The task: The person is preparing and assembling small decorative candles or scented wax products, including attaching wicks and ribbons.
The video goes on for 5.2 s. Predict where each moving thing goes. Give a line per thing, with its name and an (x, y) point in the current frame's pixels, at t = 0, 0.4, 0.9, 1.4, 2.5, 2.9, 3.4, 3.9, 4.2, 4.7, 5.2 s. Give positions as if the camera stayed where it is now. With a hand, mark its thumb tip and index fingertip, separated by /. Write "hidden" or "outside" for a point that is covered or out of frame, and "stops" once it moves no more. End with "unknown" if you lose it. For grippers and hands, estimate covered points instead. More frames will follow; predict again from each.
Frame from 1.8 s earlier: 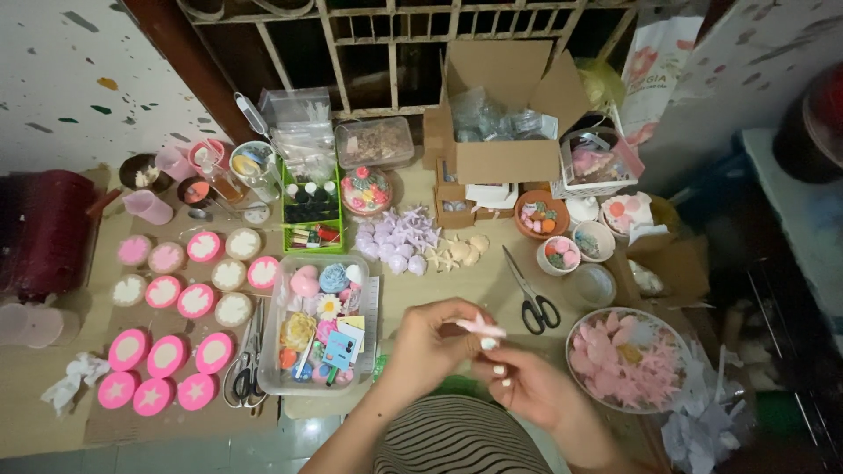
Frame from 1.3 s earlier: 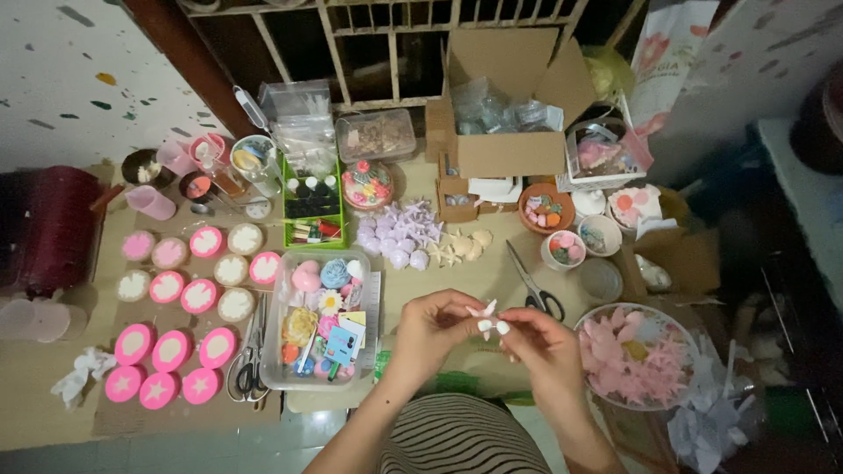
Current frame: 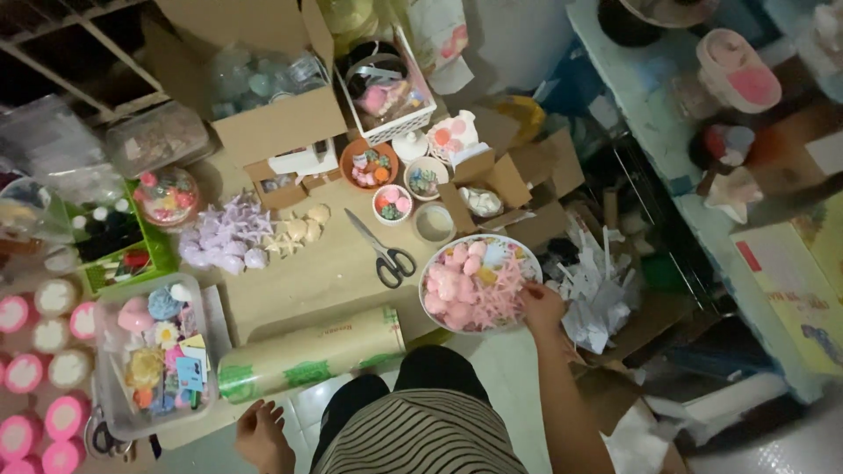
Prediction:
pink wax starfish: hidden hidden hidden hidden hidden hidden hidden (393, 283) (382, 295) stops
roll of plastic wrap: (311, 354) (311, 354) (318, 362) (324, 359) (302, 342) (303, 340) (309, 331) stops
left hand: (262, 405)/(261, 401) (274, 406)/(277, 403) (294, 389)/(260, 379) (296, 390)/(273, 362) (377, 310)/(382, 302) (373, 311)/(375, 307) (371, 292)/(374, 284) (375, 292)/(380, 285) (372, 287)/(376, 280) (374, 276)/(377, 272) (377, 277)/(380, 273)
right hand: (521, 292)/(525, 286) (467, 294)/(469, 287) (392, 328)/(384, 316) (386, 312)/(386, 308) (432, 291)/(436, 284) (510, 265)/(531, 264) (514, 265)/(525, 265) (398, 288)/(393, 279) (390, 299)/(381, 293) (385, 311)/(376, 298) (386, 312)/(377, 295)

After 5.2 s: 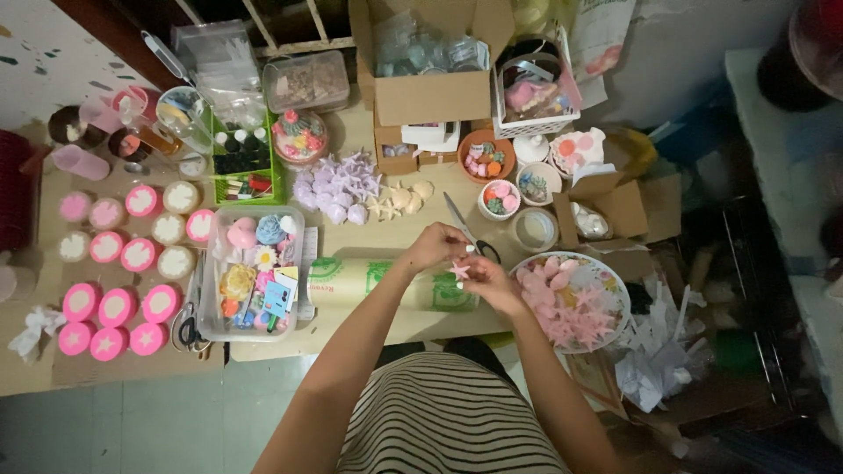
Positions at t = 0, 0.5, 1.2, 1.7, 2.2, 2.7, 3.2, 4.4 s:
pink wax starfish: (458, 271) (459, 273) (460, 274) (457, 270) (463, 275) (464, 266) (463, 266) (463, 251)
roll of plastic wrap: (391, 284) (392, 284) (399, 287) (395, 275) (390, 274) (386, 277) (381, 288) (363, 303)
black-handled scissors: (468, 233) (468, 233) (468, 233) (468, 233) (467, 236) (530, 295) (509, 300) (475, 303)
left hand: (465, 249)/(468, 247) (459, 257)/(458, 257) (455, 274)/(464, 261) (457, 278)/(456, 267) (458, 281)/(463, 274) (456, 270)/(463, 263) (458, 266)/(464, 263) (459, 251)/(462, 249)
right hand: (462, 285)/(459, 267) (462, 283)/(467, 254) (462, 285)/(459, 270) (476, 275)/(470, 268) (479, 259)/(488, 255) (543, 313)/(553, 288) (527, 319)/(530, 298) (486, 324)/(495, 307)

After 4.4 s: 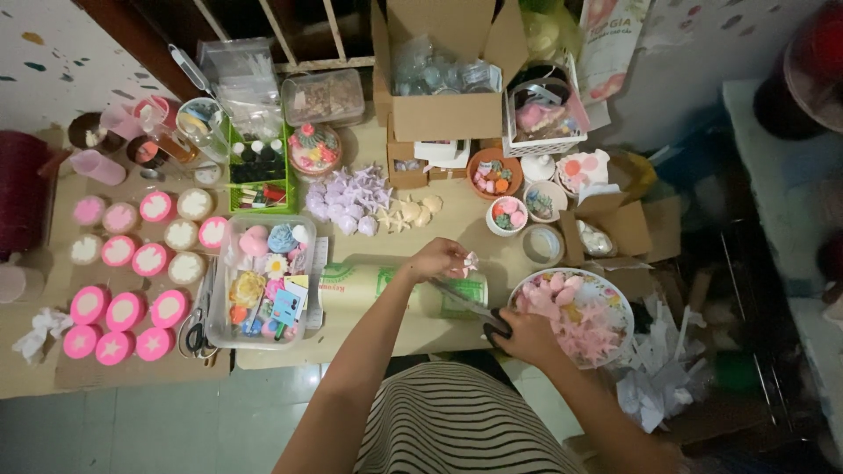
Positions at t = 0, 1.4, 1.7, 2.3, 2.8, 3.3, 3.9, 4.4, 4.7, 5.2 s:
pink wax starfish: (470, 263) (441, 229) (462, 237) (483, 270) (493, 314) (472, 302) (467, 300) (473, 306) (475, 305) (476, 313)
black-handled scissors: (483, 313) (472, 239) stops
left hand: (467, 263)/(469, 261) (428, 232)/(434, 225) (446, 237)/(455, 231) (467, 265)/(478, 260) (481, 310)/(485, 300) (466, 303)/(471, 292) (465, 302)/(466, 293) (468, 309)/(472, 301) (473, 309)/(475, 302) (474, 313)/(478, 302)
right hand: (492, 336)/(501, 319) (479, 262)/(492, 256) (493, 257)/(480, 224) (490, 276)/(495, 269) (493, 299)/(507, 287) (515, 317)/(515, 292) (493, 316)/(501, 310) (506, 299)/(507, 295) (481, 304)/(482, 288) (475, 317)/(470, 320)

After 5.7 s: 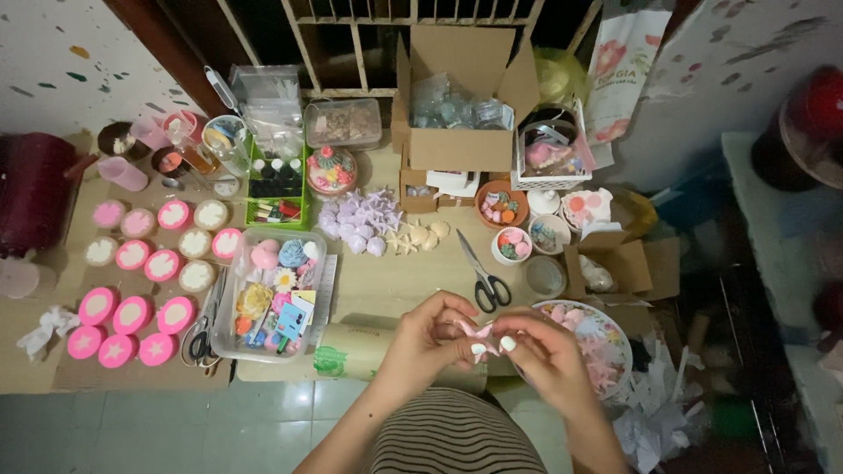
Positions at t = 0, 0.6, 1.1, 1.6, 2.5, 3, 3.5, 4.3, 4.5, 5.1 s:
pink wax starfish: (479, 337) (484, 344) (485, 339) (487, 333) (487, 339) (497, 360) (510, 361) (515, 364) (518, 370) (550, 384)
left hand: (471, 344)/(473, 319) (479, 356)/(482, 334) (485, 353)/(483, 306) (492, 346)/(484, 301) (488, 350)/(492, 337) (497, 365)/(510, 320) (508, 373)/(530, 320) (519, 375)/(542, 339) (525, 381)/(546, 364) (532, 383)/(534, 379)
right hand: (508, 343)/(499, 330) (502, 343)/(498, 336) (509, 357)/(501, 343) (523, 352)/(518, 322) (505, 334)/(497, 327) (502, 356)/(486, 348) (534, 384)/(543, 357) (522, 362)/(515, 349) (519, 365)/(505, 363) (565, 393)/(561, 383)

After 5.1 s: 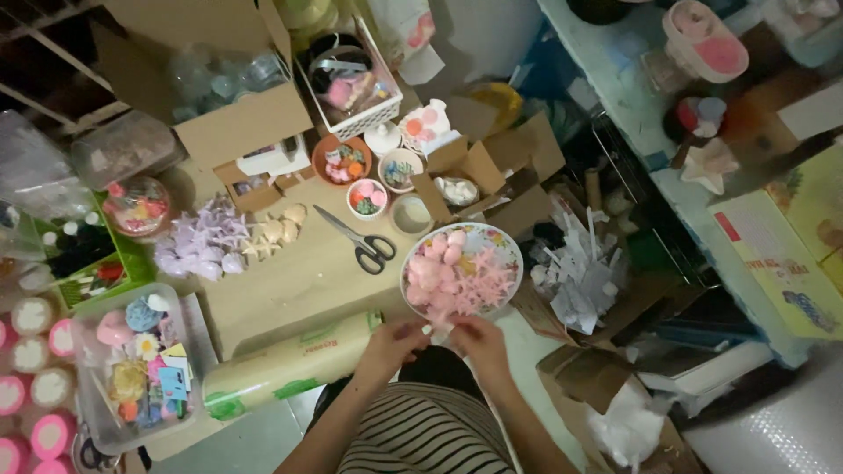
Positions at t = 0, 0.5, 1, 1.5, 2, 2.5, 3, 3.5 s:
pink wax starfish: (441, 325) (513, 244) hidden hidden hidden hidden hidden hidden
left hand: (421, 334)/(425, 328) (353, 385)/(354, 380) (346, 396)/(350, 390) (330, 381)/(332, 373) (327, 371)/(327, 366) (326, 372)/(327, 369) (327, 372)/(324, 369) (328, 366)/(326, 361)
right hand: (458, 325)/(453, 318) (514, 244)/(515, 235) (499, 267)/(488, 250) (496, 241)/(484, 231) (483, 290)/(492, 277) (498, 264)/(495, 246) (485, 301)/(489, 295) (401, 319)/(402, 310)

